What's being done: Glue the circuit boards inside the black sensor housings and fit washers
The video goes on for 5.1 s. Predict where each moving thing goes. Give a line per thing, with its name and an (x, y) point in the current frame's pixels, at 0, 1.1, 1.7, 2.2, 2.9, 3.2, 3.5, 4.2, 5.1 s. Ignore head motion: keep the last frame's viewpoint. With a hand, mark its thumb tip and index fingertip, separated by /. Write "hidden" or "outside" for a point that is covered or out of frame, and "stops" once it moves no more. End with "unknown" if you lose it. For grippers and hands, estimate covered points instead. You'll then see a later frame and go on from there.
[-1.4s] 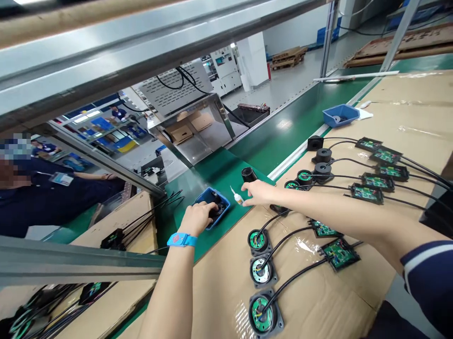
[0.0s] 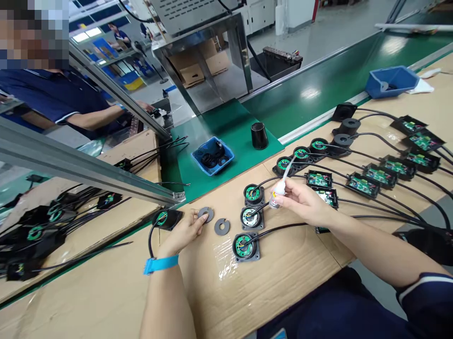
black sensor housing with cabled circuit box: (246, 247) (250, 268) stops
small white glue bottle: (278, 192) (281, 211) (271, 228) (271, 233) stops
left hand: (210, 213)/(202, 219) (263, 271)/(242, 257) (259, 265)/(247, 260) (258, 269)/(249, 263) (259, 271)/(248, 268) (258, 271)/(247, 267) (258, 269)/(248, 267) (258, 269)/(250, 262) (258, 268)/(250, 259)
right hand: (275, 198)/(272, 194) (268, 205)/(276, 214) (249, 246)/(269, 233) (248, 252)/(266, 237) stops

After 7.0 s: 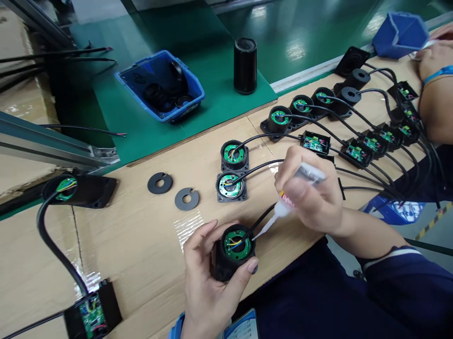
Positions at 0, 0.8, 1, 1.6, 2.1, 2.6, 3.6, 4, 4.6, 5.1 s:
black sensor housing with cabled circuit box: (233, 250) (246, 244) (246, 244) (246, 244) (246, 244) (246, 244) (246, 244) (246, 244) (253, 242) (249, 240)
black sensor housing with cabled circuit box: (231, 186) (228, 193) (232, 191) (233, 195) (231, 201) (228, 202) (236, 196) stops
small white glue bottle: (296, 189) (283, 136) (279, 147) (270, 158) (272, 160) (272, 164) (223, 90) (224, 95) stops
black slotted washer: (187, 199) (187, 199) (187, 199) (187, 199) (187, 199) (187, 199) (184, 198) (200, 209) (231, 230) (231, 250)
left hand: (251, 254)/(217, 223) (239, 200)/(221, 183) (236, 203)/(222, 186) (237, 204)/(225, 188) (239, 208)/(222, 190) (244, 207)/(227, 194) (193, 197)/(180, 184) unknown
right hand: (278, 187)/(289, 194) (260, 118)/(282, 143) (246, 145)/(278, 153) (234, 167)/(262, 165) (233, 169)/(263, 164) (234, 169)/(265, 168) (220, 101)/(220, 84) (272, 214)/(270, 197) (276, 233)/(277, 226) (274, 227)/(273, 221)

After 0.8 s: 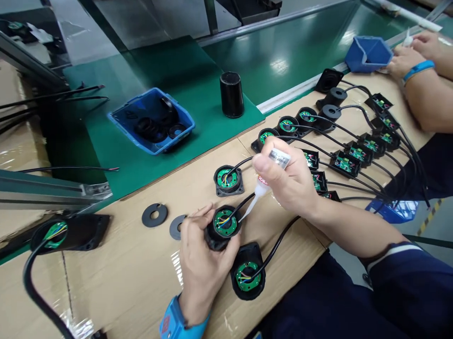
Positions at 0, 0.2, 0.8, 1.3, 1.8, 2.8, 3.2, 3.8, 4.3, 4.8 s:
black sensor housing with cabled circuit box: (224, 227) (227, 227) (228, 230) (228, 233) (226, 233) (234, 222) stops
small white glue bottle: (271, 171) (268, 182) (262, 191) (264, 193) (263, 198) (213, 119) (215, 123) stops
black slotted washer: (178, 227) (178, 227) (178, 227) (178, 227) (178, 227) (182, 228) (198, 239) (231, 262) (232, 284) (250, 270)
left hand: (237, 226)/(218, 212) (235, 230)/(219, 218) (236, 232)/(221, 220) (238, 235)/(219, 220) (242, 235)/(224, 222) (191, 228)/(176, 214) unknown
right hand: (246, 165)/(271, 176) (236, 188)/(268, 187) (227, 208)/(255, 198) (226, 211)/(255, 198) (226, 213)/(257, 201) (211, 129)/(210, 114) (269, 248)/(266, 229) (276, 261)/(276, 254) (273, 255)/(272, 247) (273, 254)/(271, 246)

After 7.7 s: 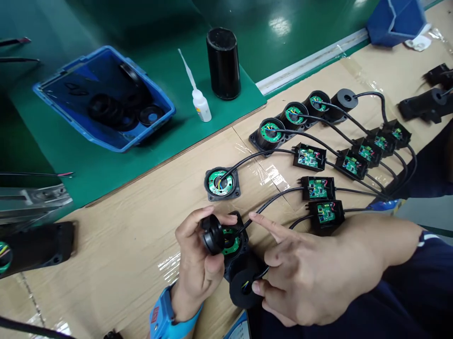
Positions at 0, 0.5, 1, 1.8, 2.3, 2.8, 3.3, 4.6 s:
black slotted washer: (212, 234) (181, 238) (225, 246) (225, 243) stops
left hand: (219, 265)/(213, 208) (199, 249)/(172, 213) (232, 259)/(227, 224) (226, 272)/(231, 245) (218, 244)/(236, 228) (219, 246)/(241, 230) (217, 245)/(237, 232) (235, 224)/(223, 218)
right hand: (273, 300)/(261, 286) (277, 306)/(259, 290) (280, 309)/(263, 292) (246, 288)/(243, 245) (244, 269)/(242, 243) (245, 267)/(239, 242) (260, 314)/(247, 256) (274, 286)/(258, 273)

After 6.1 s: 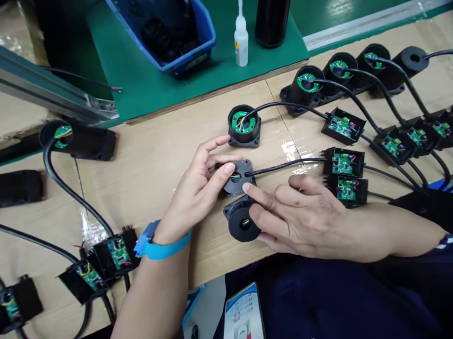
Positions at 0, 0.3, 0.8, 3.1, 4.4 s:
black sensor housing with cabled circuit box: (243, 218) (243, 220) (241, 223) (241, 215) (325, 153)
black sensor housing with cabled circuit box: (239, 177) (236, 180) (242, 178) (246, 177) (408, 77)
black slotted washer: (245, 223) (244, 223) (242, 226) hidden (334, 145)
black slotted washer: (236, 178) (235, 179) (240, 178) hidden (411, 66)
left hand: (232, 168)/(228, 140) (242, 227)/(205, 176) (244, 215)/(236, 169) unknown
right hand: (260, 231)/(254, 213) (261, 233)/(254, 211) (261, 232)/(255, 213) (334, 212)/(349, 171) outside

